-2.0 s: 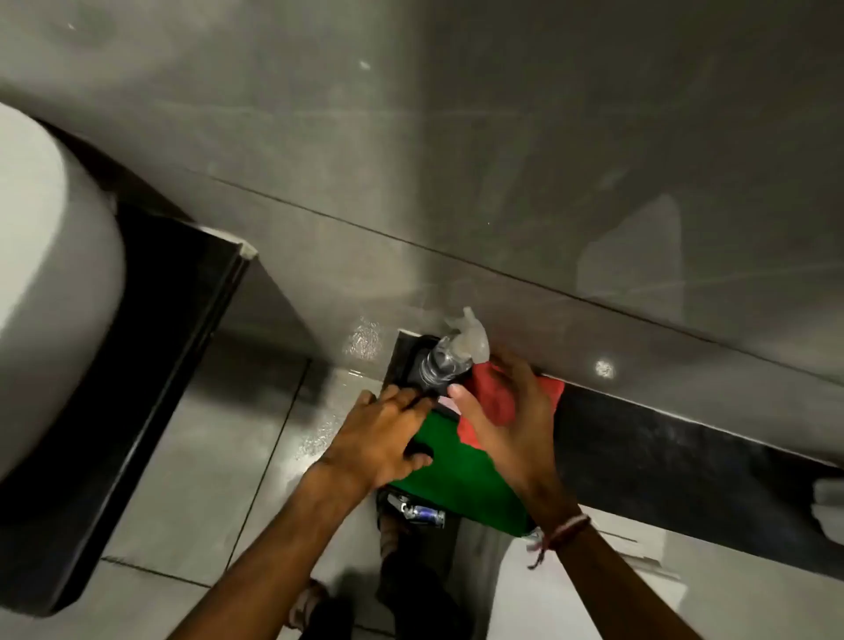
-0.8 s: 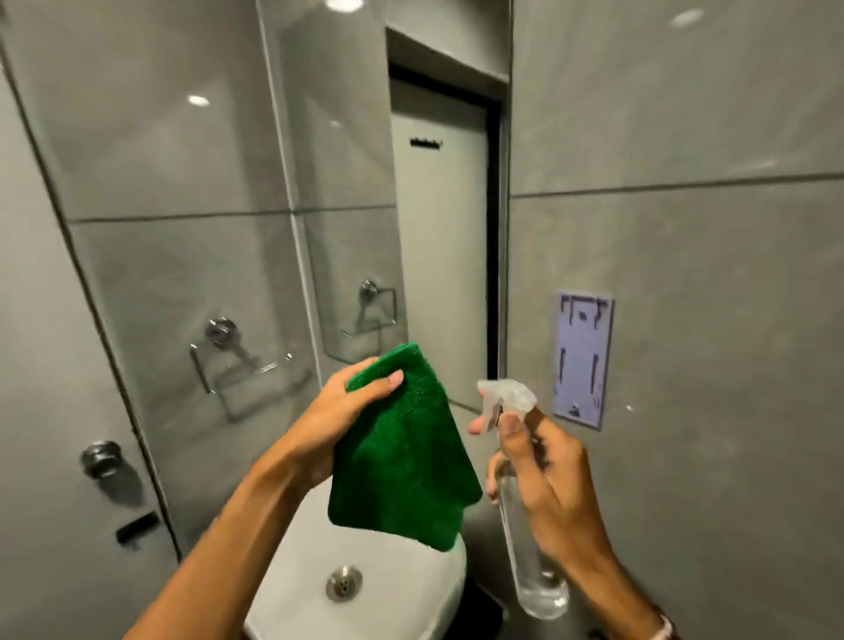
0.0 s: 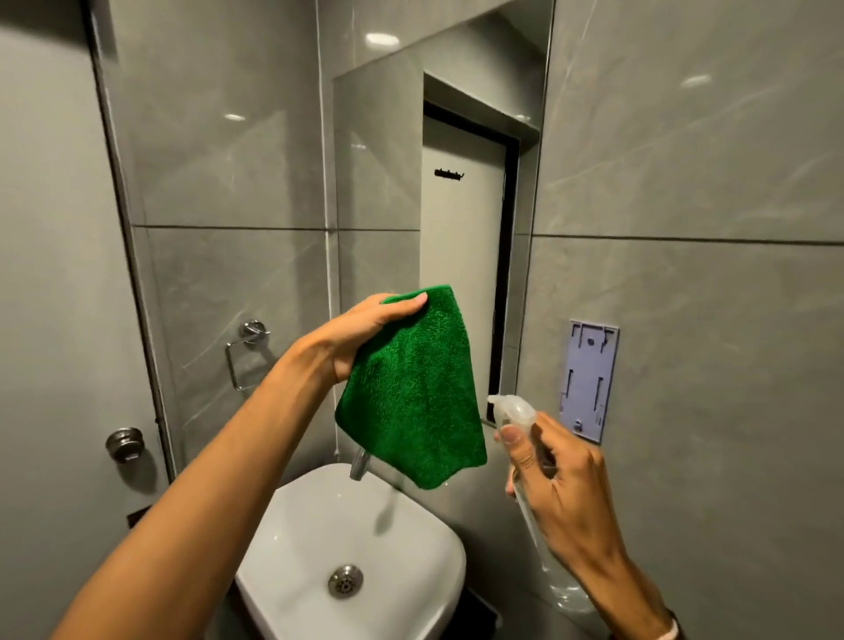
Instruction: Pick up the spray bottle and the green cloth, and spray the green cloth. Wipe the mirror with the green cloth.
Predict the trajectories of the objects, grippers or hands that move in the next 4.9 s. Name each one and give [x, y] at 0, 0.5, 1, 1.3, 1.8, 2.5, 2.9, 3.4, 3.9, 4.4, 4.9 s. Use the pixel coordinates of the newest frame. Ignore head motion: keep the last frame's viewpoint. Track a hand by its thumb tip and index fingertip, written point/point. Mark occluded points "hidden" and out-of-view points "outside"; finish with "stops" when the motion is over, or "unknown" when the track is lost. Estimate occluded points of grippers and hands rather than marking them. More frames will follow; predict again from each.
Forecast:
clear spray bottle: [538, 508] outside outside outside outside hidden hidden hidden hidden hidden hidden
green cloth: [414, 392] [512, 477] [561, 605] [549, 603] [543, 540] [438, 414] [423, 388] [457, 70] [482, 61] [360, 204] [393, 371]
left hand: [433, 304]/[441, 316] [522, 400]/[533, 417] [565, 529]/[577, 544] [555, 533]/[564, 545] [555, 472]/[567, 481] [391, 379]/[423, 394] [366, 368]/[407, 356] [450, 58]/[423, 1] [503, 42]/outside [352, 189]/[335, 183] [382, 349]/[372, 356]
right hand: [509, 426]/[497, 449] [595, 588]/[588, 589] outside outside [611, 563]/[611, 553] [446, 361]/[438, 357] [408, 324]/[428, 298] [595, 110]/[623, 47] [550, 123]/[570, 61] [546, 114]/[560, 49] [537, 132]/[549, 71]

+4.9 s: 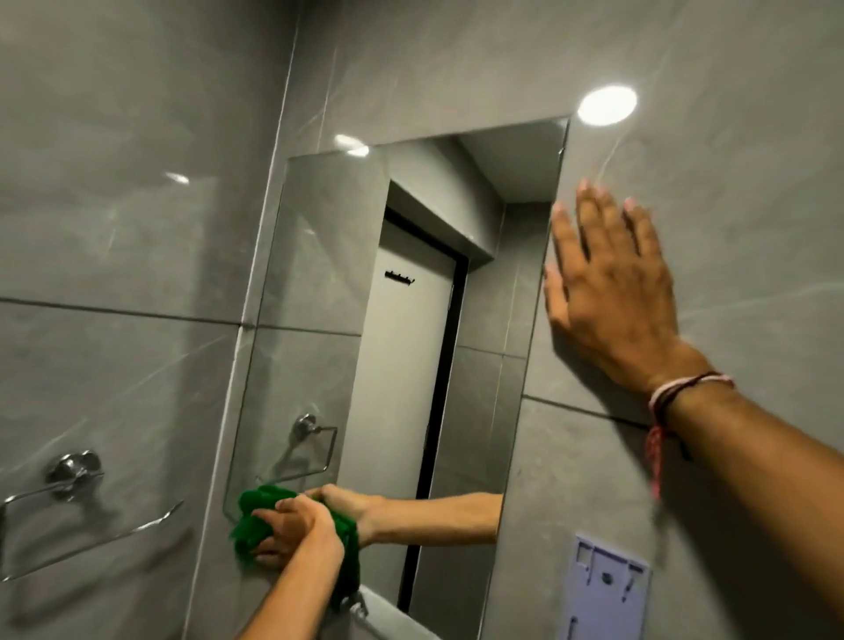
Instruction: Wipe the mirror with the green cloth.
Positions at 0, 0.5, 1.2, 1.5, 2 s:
green cloth: [297, 541] [542, 147] [353, 599] [426, 489] [624, 165]
left hand: [287, 500]/[270, 506] [584, 144]/[578, 83] [353, 576]/[323, 564] [451, 459]/[409, 424] [632, 198]/[611, 102]
right hand: [548, 260]/[566, 193] [636, 220]/[660, 154] [547, 321]/[563, 252] [559, 319]/[562, 256] [666, 135]/[750, 104]

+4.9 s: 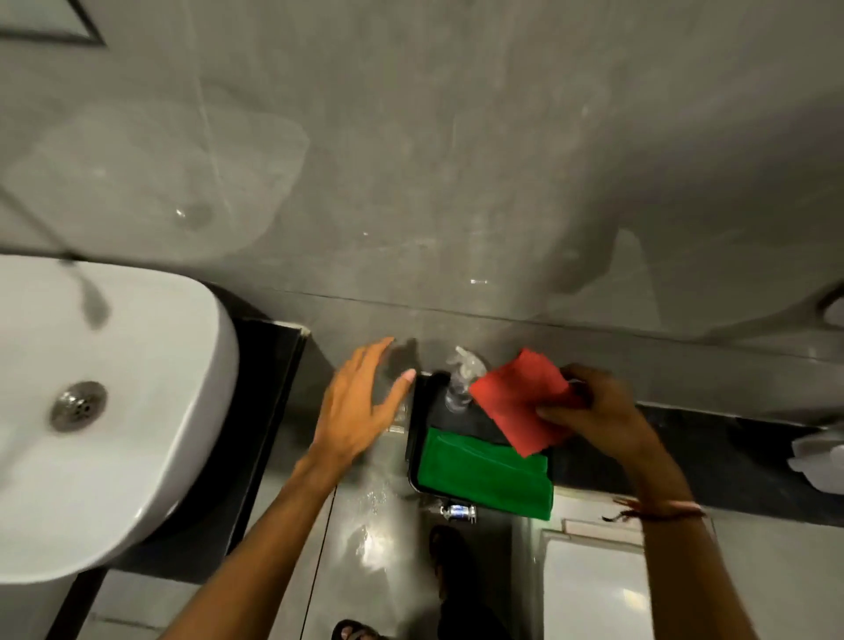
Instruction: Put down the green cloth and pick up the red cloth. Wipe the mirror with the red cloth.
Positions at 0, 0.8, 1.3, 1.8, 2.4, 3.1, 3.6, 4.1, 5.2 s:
red cloth: [525, 400] hidden hidden hidden hidden hidden hidden outside outside

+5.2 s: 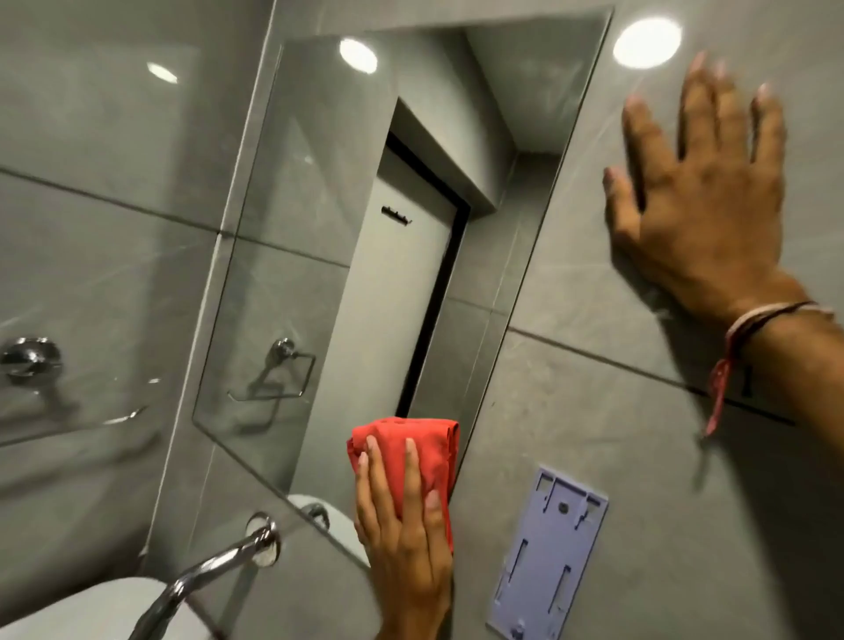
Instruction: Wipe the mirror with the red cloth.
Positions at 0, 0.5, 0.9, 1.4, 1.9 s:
red cloth: [405, 468] outside outside outside outside
left hand: [432, 485]/[412, 433] [666, 11]/outside [830, 179]/[809, 29] outside outside
right hand: [614, 160]/[649, 77] [684, 91]/[750, 22] outside outside outside

